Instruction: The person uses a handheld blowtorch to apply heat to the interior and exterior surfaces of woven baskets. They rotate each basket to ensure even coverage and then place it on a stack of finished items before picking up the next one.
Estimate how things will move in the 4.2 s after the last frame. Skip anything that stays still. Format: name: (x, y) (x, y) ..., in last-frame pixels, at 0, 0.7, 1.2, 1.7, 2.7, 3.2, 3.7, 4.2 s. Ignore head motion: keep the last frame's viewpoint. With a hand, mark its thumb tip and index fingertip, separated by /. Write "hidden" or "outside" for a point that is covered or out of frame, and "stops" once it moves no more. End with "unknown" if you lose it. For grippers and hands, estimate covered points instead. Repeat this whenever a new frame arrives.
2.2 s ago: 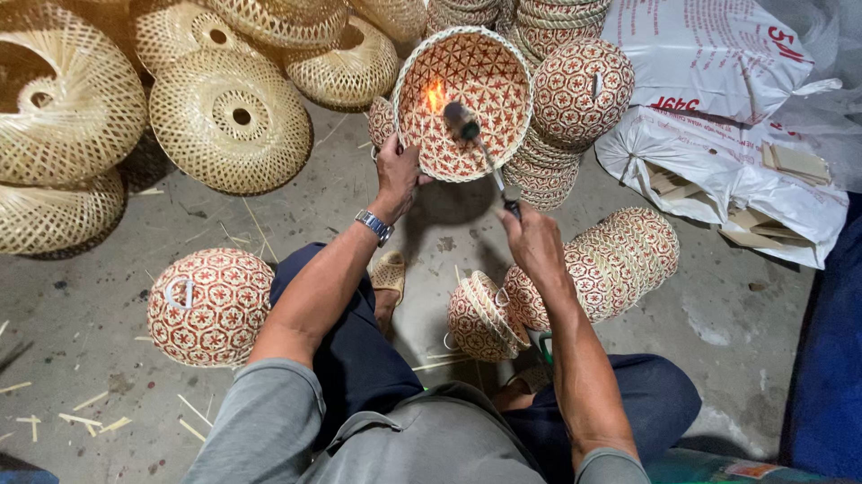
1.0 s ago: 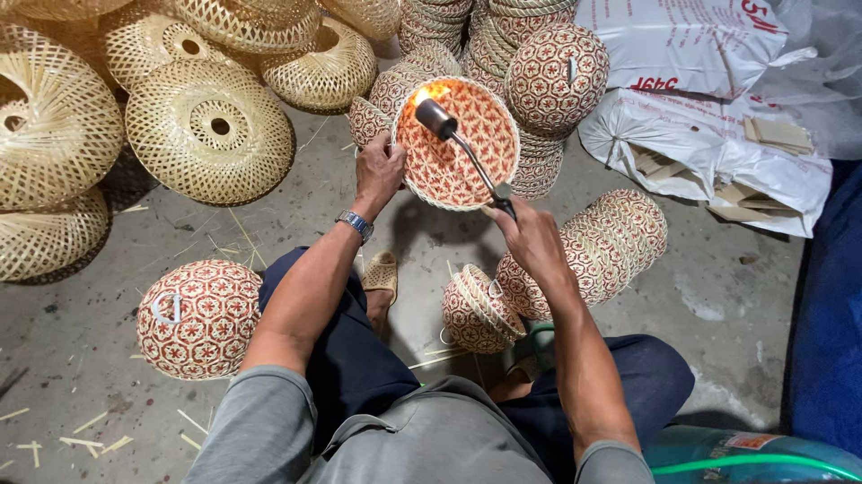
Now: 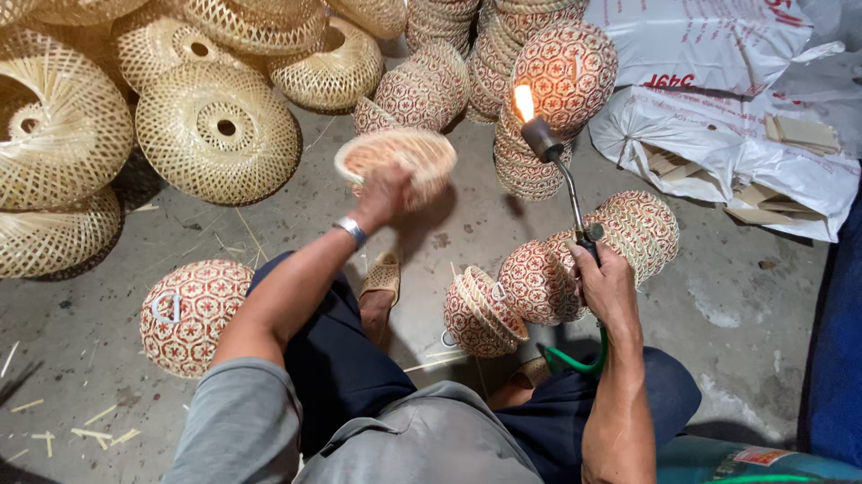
handheld gas blowtorch: (566, 179) (492, 169) (504, 173) (460, 198) (503, 182) (488, 172) (459, 190) (453, 201)
red-patterned woven dome basket with loop: (396, 167) (386, 144) (373, 120) (357, 111) (365, 134) (384, 161) (388, 137) (357, 116)
left hand: (413, 181)/(412, 172) (323, 117)/(342, 129) (291, 105)/(320, 103) (282, 118)/(318, 101) (288, 102)/(313, 111) (350, 130)/(353, 150) (347, 126)/(361, 124) (303, 123)/(314, 114)
right hand: (574, 245)/(570, 256) (538, 237)/(544, 262) (539, 241)/(542, 266) (500, 257)/(506, 281) (542, 245)/(547, 272) (535, 230)/(543, 257) (508, 240)/(521, 262) (499, 260)/(509, 281)

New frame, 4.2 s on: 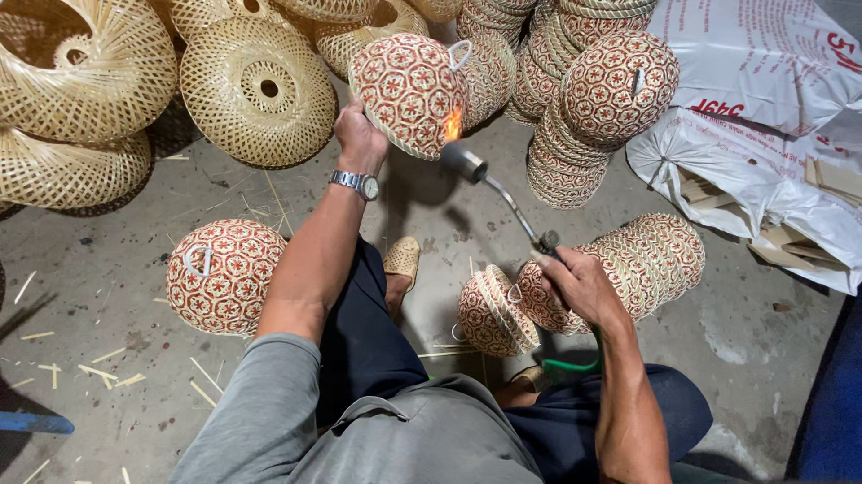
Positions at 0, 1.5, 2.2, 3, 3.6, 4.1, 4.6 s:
handheld gas blowtorch: (500, 192) (556, 172) (498, 160) (566, 158) (530, 127) (583, 105) (580, 128)
red-patterned woven dome basket with loop: (408, 94) (417, 100) (426, 115) (444, 134) (470, 124) (493, 193) (490, 182)
left hand: (353, 94)/(365, 86) (332, 74)/(348, 70) (380, 91)/(386, 86) (436, 147)/(432, 139) (469, 199)/(472, 191) (514, 207)/(508, 183) (444, 155)/(446, 163)
right hand: (539, 257)/(544, 280) (603, 238)/(602, 263) (551, 216)/(562, 241) (601, 221)/(601, 248) (545, 197)/(548, 208) (563, 192)/(568, 201) (580, 201)/(575, 211)

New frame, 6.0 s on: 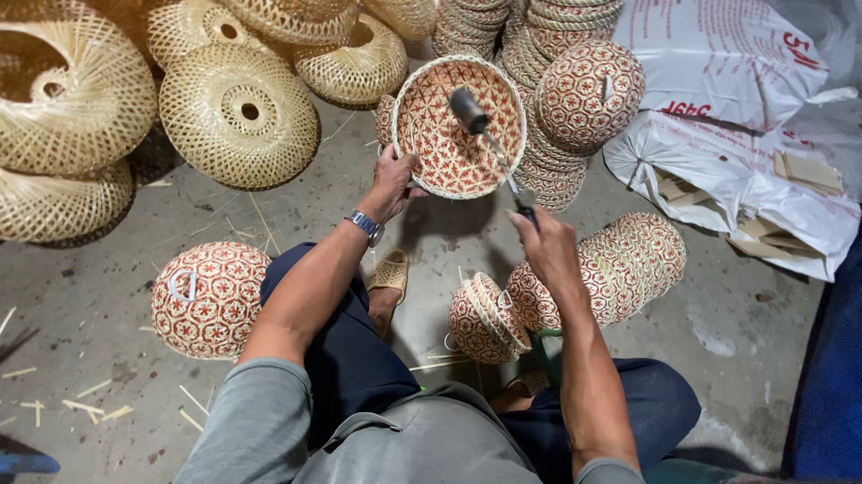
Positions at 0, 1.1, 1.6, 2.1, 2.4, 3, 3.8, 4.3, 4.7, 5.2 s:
handheld gas blowtorch: (494, 148) (523, 163) (507, 170) (506, 175) (507, 183) (503, 191) (561, 196) (582, 201) (568, 198) (547, 208)
red-patterned woven dome basket with loop: (458, 126) (99, 242) (187, 289) (193, 289) (207, 283) (198, 288) (204, 282) stops
red-patterned woven bowl basket: (477, 321) (477, 321) (477, 321) (477, 321) (477, 321) (477, 321) (477, 321) (484, 308) (481, 305) (478, 290)
left hand: (417, 157)/(416, 142) (99, 311)/(15, 302) (189, 339)/(179, 317) (204, 287)/(123, 284) (240, 262)/(169, 243) (211, 276)/(129, 262) (448, 283)/(442, 252) (487, 314)/(464, 275) (466, 294)/(463, 312) (497, 297)/(453, 274)
right hand: (515, 214)/(519, 228) (543, 239)/(547, 261) (531, 246)/(534, 266) (528, 249)/(532, 269) (530, 254)/(535, 274) (525, 260)/(530, 271) (566, 273)/(568, 277) (578, 275)/(580, 288) (567, 271)/(570, 283) (534, 275)/(548, 289)

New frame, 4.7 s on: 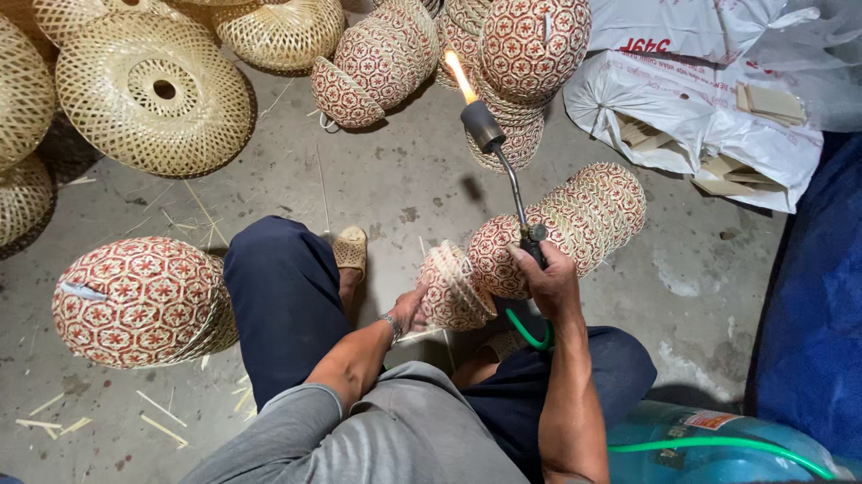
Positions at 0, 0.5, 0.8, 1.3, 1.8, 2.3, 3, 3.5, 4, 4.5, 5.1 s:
handheld gas blowtorch: (509, 175) (493, 185) (469, 196) (438, 212) (451, 199) (524, 174) (470, 132) (427, 170) (462, 144) (467, 136) (483, 124)
red-patterned woven bowl basket: (448, 288) (444, 273) (434, 271) (432, 269) (433, 270) (417, 275) (322, 120) (336, 57) (356, 45) (367, 47) (381, 75)
small red-patterned woven dome basket: hidden hidden hidden hidden hidden (456, 248) (437, 196) (332, 183) stops
left hand: (429, 279)/(430, 297) (459, 280)/(415, 259) (437, 273)/(409, 257) (422, 273)/(402, 253) (416, 271)/(403, 249) (398, 275)/(384, 285) (290, 166)/(270, 148) (285, 104)/(261, 64) (301, 95)/(270, 53) (314, 93)/(295, 55) (319, 100)/(319, 93)
right hand: (513, 252)/(518, 264) (485, 257)/(500, 270) (462, 264)/(469, 262) (426, 267)/(434, 265) (430, 266)/(443, 267) (480, 250)/(489, 249) (457, 205)/(472, 200) (455, 236)/(452, 233) (476, 212)/(485, 218) (491, 207)/(504, 199) (505, 194)/(518, 183)

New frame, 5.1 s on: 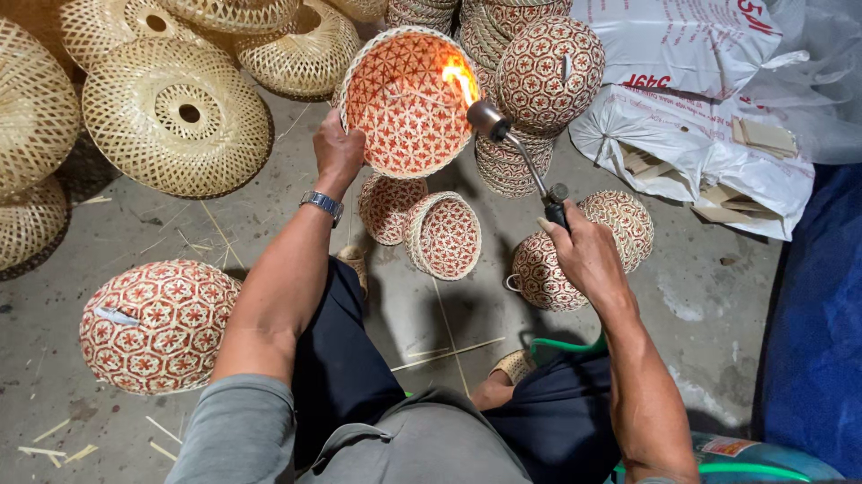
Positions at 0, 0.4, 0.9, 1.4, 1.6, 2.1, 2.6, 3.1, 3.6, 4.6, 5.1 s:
handheld gas blowtorch: (523, 155) (529, 136) (523, 139) (469, 127) (490, 145) (484, 142) (504, 105) (588, 68) (540, 107) (444, 144) (463, 156)
red-patterned woven bowl basket: (408, 102) (413, 112) (412, 122) (420, 127) (417, 119) (409, 110) (411, 105) (466, 148) (452, 177) (420, 93) (389, 56)
left hand: (352, 127)/(351, 120) (349, 130)/(354, 127) (344, 131)/(350, 125) (359, 139)/(358, 138) (355, 137)/(359, 139) (352, 132)/(353, 129) (362, 143)/(354, 114) (411, 153)/(384, 129) (388, 157)/(402, 158) (369, 129)/(354, 111) (349, 113)/(331, 90)
right hand: (546, 222)/(555, 210) (552, 207)/(559, 201) (549, 211)/(550, 200) (499, 201)/(510, 179) (507, 204)/(522, 191) (501, 213)/(516, 193) (494, 192)/(506, 197) (533, 161)/(551, 175) (537, 188)/(537, 199) (473, 201)/(482, 198) (498, 219)/(508, 208)

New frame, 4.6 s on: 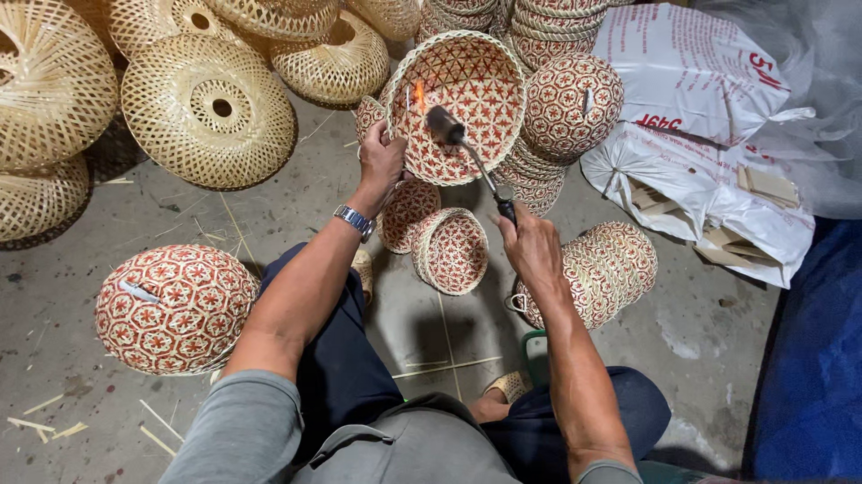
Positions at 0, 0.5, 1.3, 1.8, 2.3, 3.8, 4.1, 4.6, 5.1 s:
handheld gas blowtorch: (475, 159) (495, 172) (521, 150) (510, 131) (489, 148) (459, 182) (546, 171) (565, 183) (544, 188)
red-patterned woven bowl basket: (455, 108) (431, 70) (427, 66) (451, 93) (464, 117) (458, 135) (447, 135) (460, 219) (366, 138)
left hand: (403, 136)/(389, 118) (386, 119)/(371, 96) (389, 115)/(365, 98) (394, 124)/(377, 108) (404, 117)/(385, 108) (402, 139)/(389, 100) (397, 151)/(406, 123) (413, 236)/(418, 219) (406, 159)/(394, 166)
right hand: (498, 216)/(507, 215) (523, 235)/(532, 226) (536, 220)/(547, 216) (523, 200)/(536, 204) (517, 216)/(522, 217) (488, 240)/(492, 225) (557, 245)/(561, 242) (571, 252)/(573, 259) (555, 252)/(559, 251)

